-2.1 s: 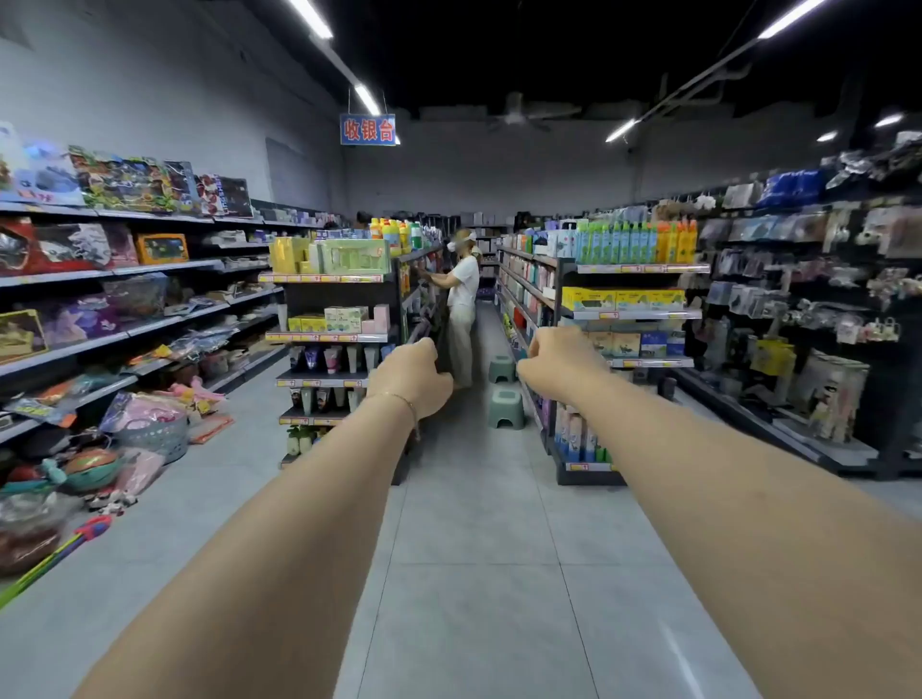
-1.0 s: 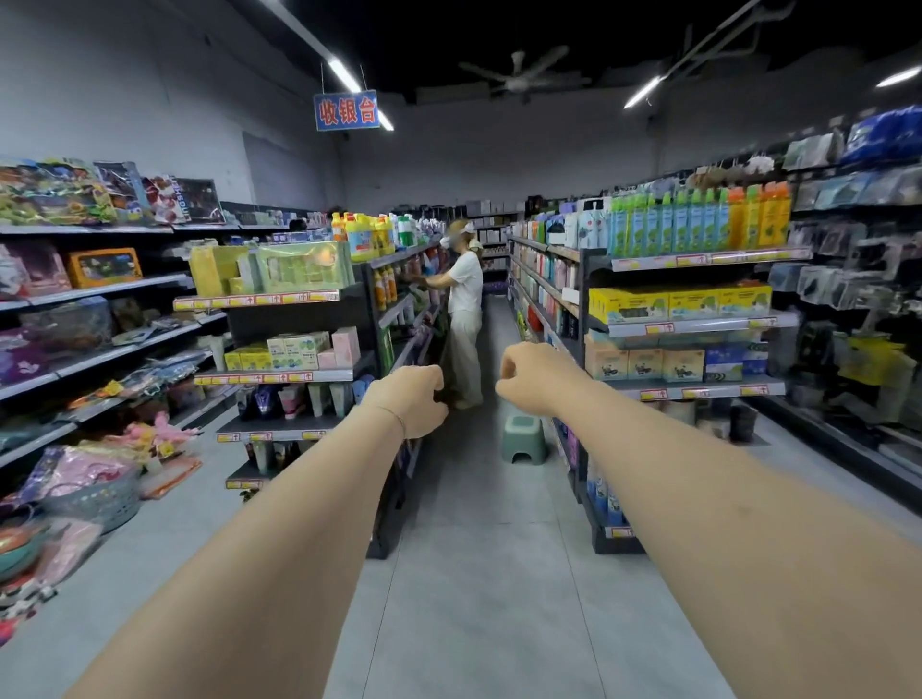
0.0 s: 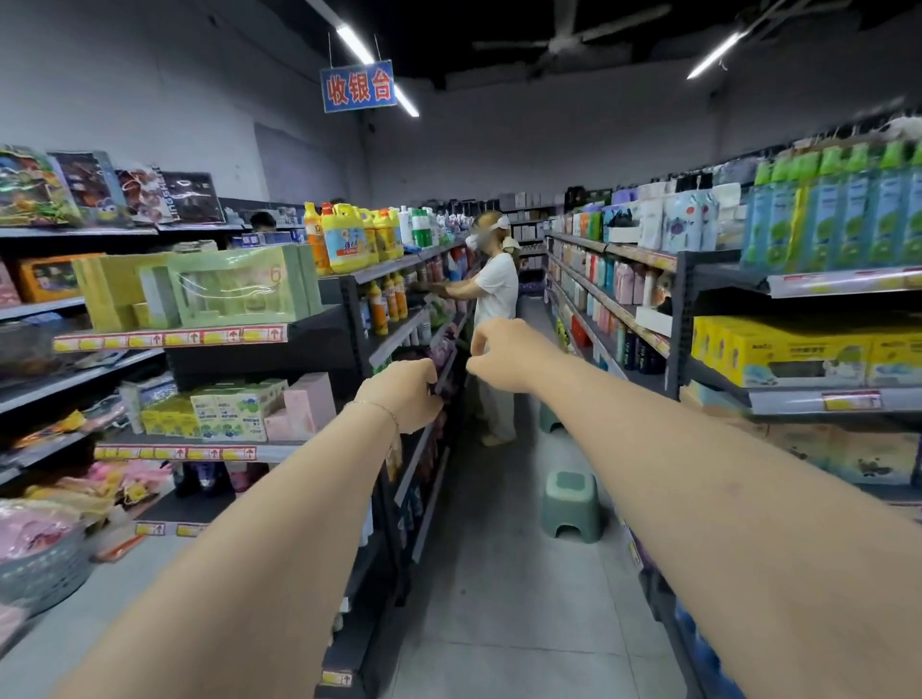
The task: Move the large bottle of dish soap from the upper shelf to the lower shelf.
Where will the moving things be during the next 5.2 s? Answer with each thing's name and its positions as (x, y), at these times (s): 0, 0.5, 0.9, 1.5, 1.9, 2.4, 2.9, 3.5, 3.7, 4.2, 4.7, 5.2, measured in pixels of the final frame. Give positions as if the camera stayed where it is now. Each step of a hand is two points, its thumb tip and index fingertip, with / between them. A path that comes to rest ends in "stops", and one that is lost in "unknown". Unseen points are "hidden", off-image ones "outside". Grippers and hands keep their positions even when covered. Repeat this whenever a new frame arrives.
large yellow dish soap jug with blue label: hidden (395, 234) (395, 234) (395, 234) (395, 234) (395, 234) (395, 234) (394, 231) (393, 232) (408, 225) (426, 241) (426, 276)
left hand: (435, 393)/(435, 373) (454, 327)/(449, 318) (437, 296)/(434, 291) (458, 287)/(453, 283) (450, 279)/(445, 278) (425, 264)/(423, 264) (413, 252)/(409, 250) (398, 244)/(397, 242) (397, 242)/(395, 241) (408, 236)/(393, 232) (433, 254)/(419, 246) (433, 286)/(421, 276)
right hand: (469, 357)/(473, 354) (481, 314)/(482, 314) (463, 283)/(464, 283) (473, 274)/(471, 273) (462, 268)/(461, 268) (430, 262)/(429, 262) (413, 254)/(412, 253) (391, 240)/(392, 232) (390, 239)/(391, 233) (411, 234)/(406, 228) (437, 248)/(423, 243) (434, 283)/(425, 278)

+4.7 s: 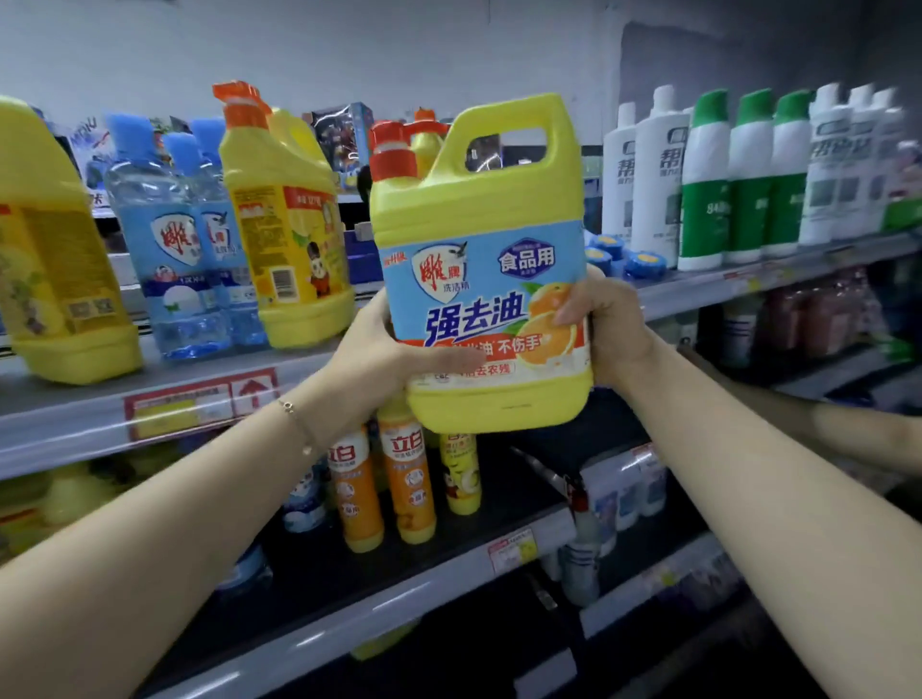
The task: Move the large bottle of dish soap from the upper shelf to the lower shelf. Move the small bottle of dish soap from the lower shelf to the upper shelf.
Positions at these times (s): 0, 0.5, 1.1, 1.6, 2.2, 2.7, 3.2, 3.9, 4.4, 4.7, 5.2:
large yellow dish soap jug with blue label: (484, 274) (510, 449) (510, 438) (500, 420) (499, 423) (496, 407) (476, 422) stops
small yellow dish soap bottle with orange cap: (461, 470) (461, 470) (461, 470) (461, 470) (461, 470) (461, 470) (448, 444) (484, 368) (438, 162) (412, 204) (409, 217)
left hand: (482, 371)/(455, 297) (513, 518)/(473, 439) (532, 485)/(476, 438) (521, 489)/(469, 459) (520, 491)/(474, 446) (499, 494)/(486, 467) (452, 499)/(440, 494) (506, 420)/(480, 376) (424, 302)/(399, 282) (400, 393)/(403, 389) (427, 466)/(424, 443)
right hand: (550, 324)/(493, 280) (546, 493)/(521, 445) (552, 422)/(540, 397) (478, 477)/(546, 387) (493, 466)/(518, 405) (452, 435)/(458, 385) (425, 428)/(451, 383) (463, 381)/(492, 299) (411, 178)/(432, 172) (385, 205)/(417, 197) (424, 327)/(427, 317)

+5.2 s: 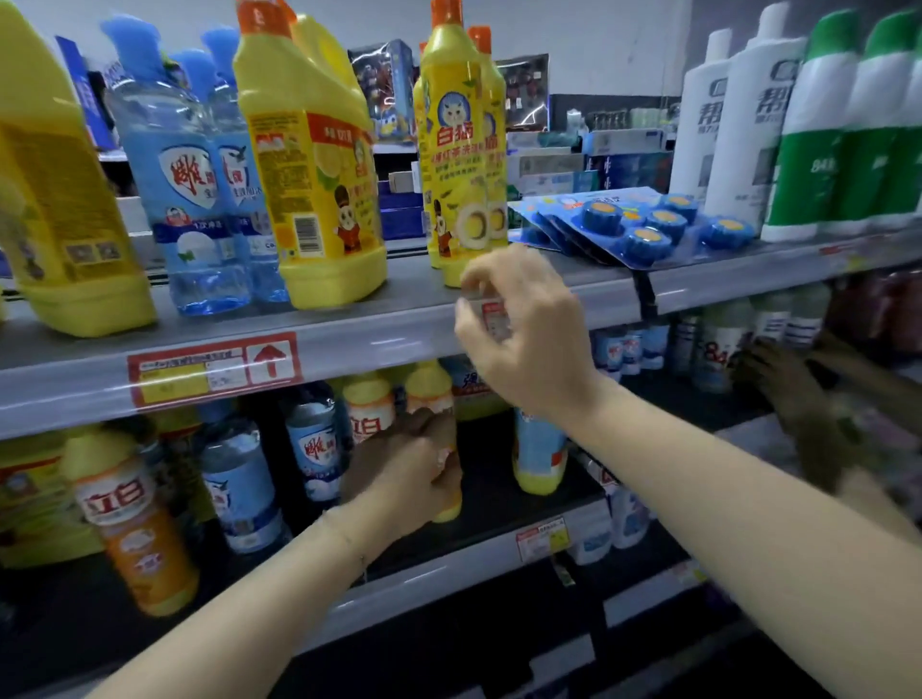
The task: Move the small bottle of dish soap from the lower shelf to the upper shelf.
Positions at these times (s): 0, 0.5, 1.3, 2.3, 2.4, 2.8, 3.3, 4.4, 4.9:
small orange dish soap bottle with yellow cap: (370, 415) (372, 423) (318, 466) hidden outside outside outside outside outside
small orange dish soap bottle with yellow cap: (432, 411) (434, 439) (414, 452) outside outside outside outside stops
left hand: (459, 449)/(456, 422) (413, 453)/(366, 422) (377, 502)/(337, 441) outside outside outside outside outside outside
right hand: (467, 294)/(472, 281) (418, 470)/(431, 419) (396, 503)/(392, 415) outside outside outside outside outside outside

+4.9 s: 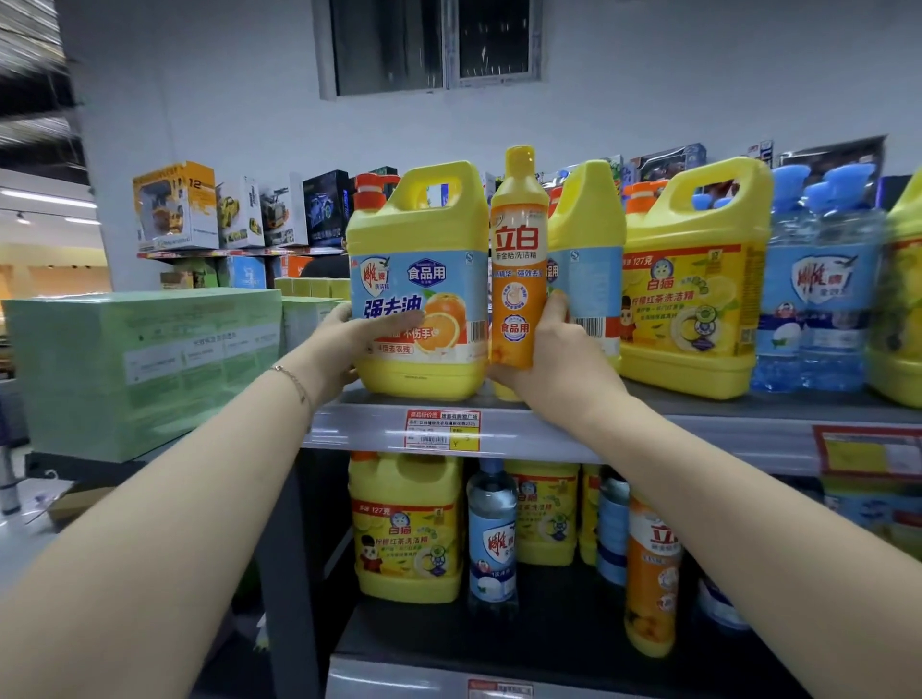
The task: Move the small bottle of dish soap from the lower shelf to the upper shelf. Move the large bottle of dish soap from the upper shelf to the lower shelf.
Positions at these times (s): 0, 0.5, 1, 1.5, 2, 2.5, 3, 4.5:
large yellow dish soap jug with blue label: (419, 285) (384, 256) (513, 313) (872, 510) outside outside outside hidden
left hand: (424, 317)/(399, 306) (412, 305)/(387, 285) (525, 389)/(488, 333) (877, 614)/(780, 506) outside/(910, 572) outside/(892, 552) outside/(885, 520) (517, 395)/(502, 384)
right hand: (489, 363)/(542, 299) (446, 339)/(481, 291) (544, 385)/(538, 341) outside/(883, 527) outside outside outside (603, 366)/(603, 333)

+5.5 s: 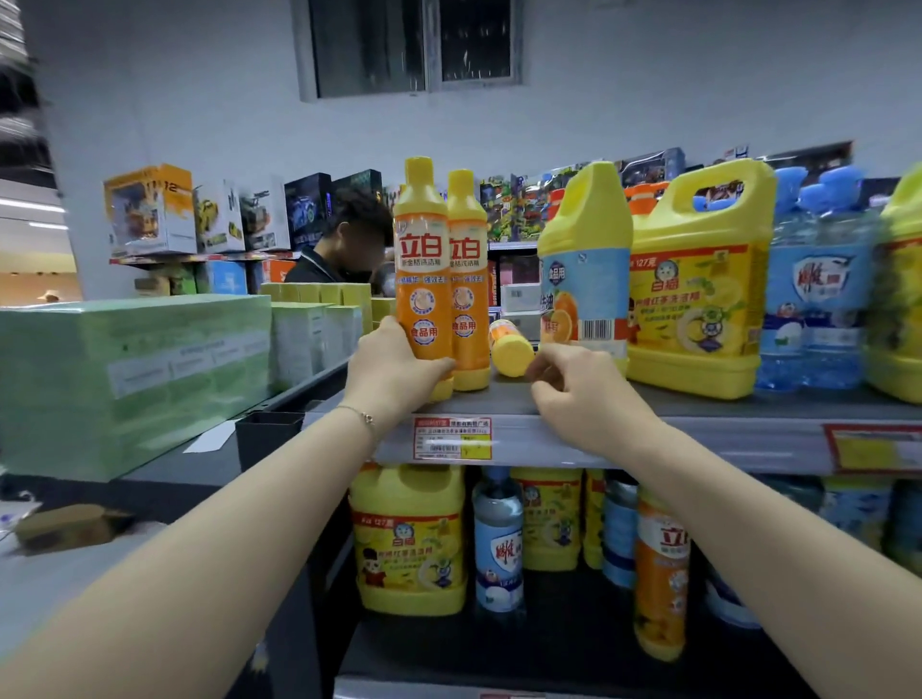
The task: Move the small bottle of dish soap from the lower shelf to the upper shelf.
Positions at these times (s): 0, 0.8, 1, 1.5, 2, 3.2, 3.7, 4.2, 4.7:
small orange dish soap bottle with yellow cap: (509, 347) (502, 334) (502, 335) (500, 340) (497, 347) (520, 336) (527, 273) (524, 236) (469, 275)
left hand: (460, 356)/(418, 327) (445, 350)/(400, 337) (444, 349)/(399, 335) (444, 349)/(400, 332) (443, 348)/(398, 333) (445, 349)/(397, 333) (444, 347)/(396, 334) (446, 346)/(399, 334) (433, 343)/(396, 338)
right hand: (533, 377)/(526, 379) (504, 374)/(510, 329) (502, 376)/(511, 349) (504, 372)/(502, 332) (495, 359)/(509, 357) (494, 345)/(530, 354) (499, 328)/(566, 291) (457, 338)/(517, 304) (438, 360)/(481, 329)

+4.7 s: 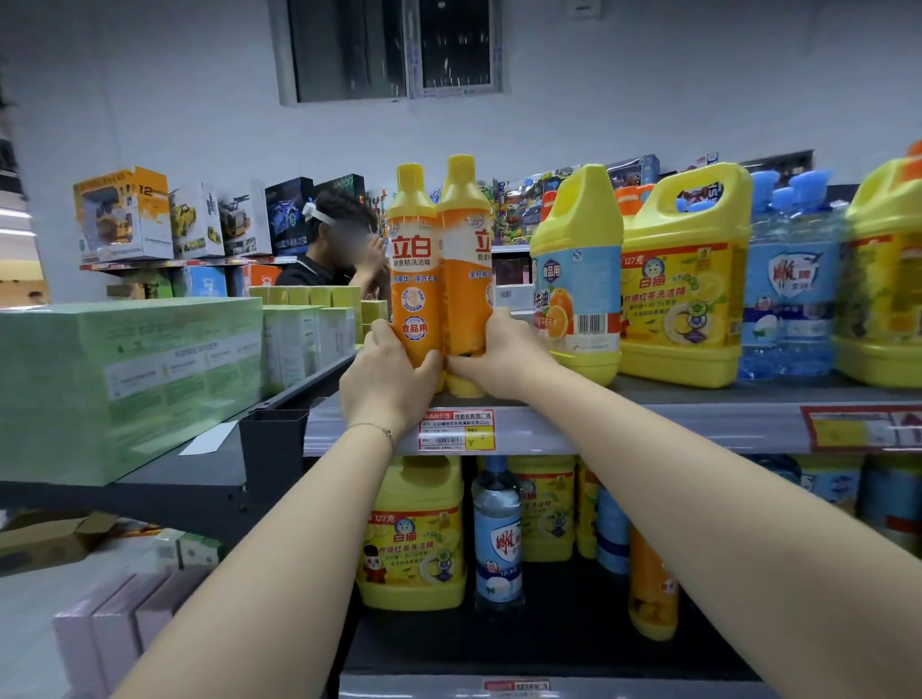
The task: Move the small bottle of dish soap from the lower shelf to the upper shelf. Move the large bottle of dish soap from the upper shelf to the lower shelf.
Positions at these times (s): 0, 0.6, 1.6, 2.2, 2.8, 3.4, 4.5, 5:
large yellow dish soap jug with blue label: (578, 277) (583, 276) (875, 239) outside outside outside stops
small clear blue dish soap bottle: hidden hidden (722, 529) (722, 529) (722, 529) (721, 519) (754, 552) (840, 470)
small clear blue dish soap bottle: hidden hidden (768, 510) (768, 510) (768, 510) (773, 509) (800, 548) outside
left hand: (434, 340)/(396, 336) (491, 352)/(482, 347) (778, 316)/(744, 268) outside/(921, 512) (919, 586)/(831, 515) (805, 589)/(758, 553) (822, 621)/(764, 554) outside/(886, 493)
right hand: (439, 356)/(478, 326) (562, 301)/(614, 276) (876, 268)/(870, 230) outside outside (810, 588)/(796, 541) (809, 586)/(810, 536) outside

